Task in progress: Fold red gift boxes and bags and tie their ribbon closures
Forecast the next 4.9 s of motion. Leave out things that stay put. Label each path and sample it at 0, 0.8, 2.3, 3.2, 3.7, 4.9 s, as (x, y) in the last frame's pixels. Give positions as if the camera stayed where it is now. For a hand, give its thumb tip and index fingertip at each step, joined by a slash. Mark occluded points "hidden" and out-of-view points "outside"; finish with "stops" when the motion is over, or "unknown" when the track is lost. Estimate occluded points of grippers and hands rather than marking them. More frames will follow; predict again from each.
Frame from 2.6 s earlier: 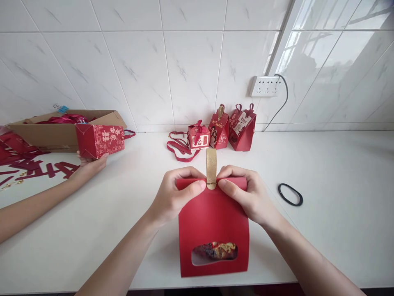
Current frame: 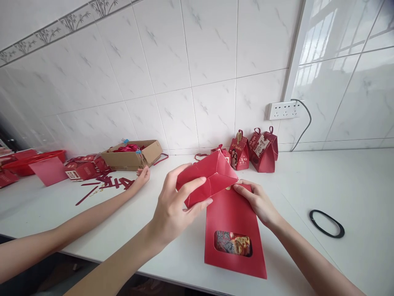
red floral gift box with gold characters: (206, 178) hidden (191, 175) (156, 172) (138, 171) (168, 163)
left hand: (205, 195)/(203, 180) (212, 210)/(211, 197) (192, 186)/(191, 171) (144, 176)/(149, 176) (144, 181)/(147, 179) (169, 175)/(158, 171)

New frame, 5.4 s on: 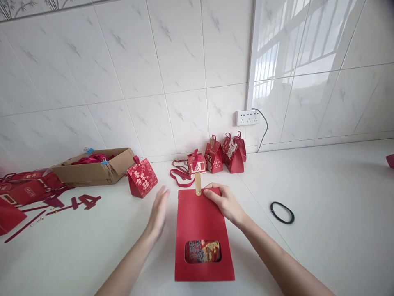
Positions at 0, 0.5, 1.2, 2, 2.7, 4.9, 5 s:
red window gift bag with gold handle: (203, 234) (206, 204) (205, 212) (207, 211) (207, 212) hidden (208, 214)

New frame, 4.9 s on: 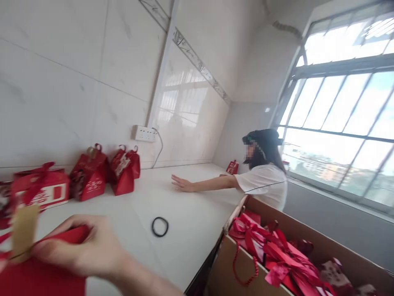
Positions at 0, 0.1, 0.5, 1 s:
small red gift box with ribbon bow and white label: (40, 188) (40, 188) (40, 188) (31, 189)

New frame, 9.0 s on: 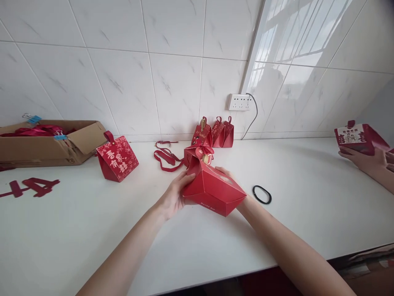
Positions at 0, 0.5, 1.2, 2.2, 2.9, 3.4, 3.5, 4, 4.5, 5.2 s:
red window gift bag with gold handle: (211, 190) (206, 178) (199, 171) (208, 170) (206, 170) (207, 169) (206, 170) (209, 171) (208, 171) (211, 165)
left hand: (196, 173)/(201, 169) (209, 186)/(208, 168) (201, 177)/(199, 170) (211, 187)/(203, 168) (211, 183)/(200, 165) (212, 184)/(199, 166) (211, 184)/(199, 167) (209, 186)/(203, 167) (203, 184)/(202, 163) (201, 180)/(200, 161)

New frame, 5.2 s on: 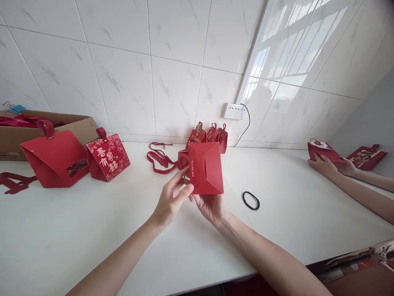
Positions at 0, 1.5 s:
red window gift bag with gold handle: (205, 169) (210, 196)
left hand: (195, 182)/(194, 164) (173, 167)/(184, 162)
right hand: (209, 173)/(200, 170) (224, 183)/(216, 178)

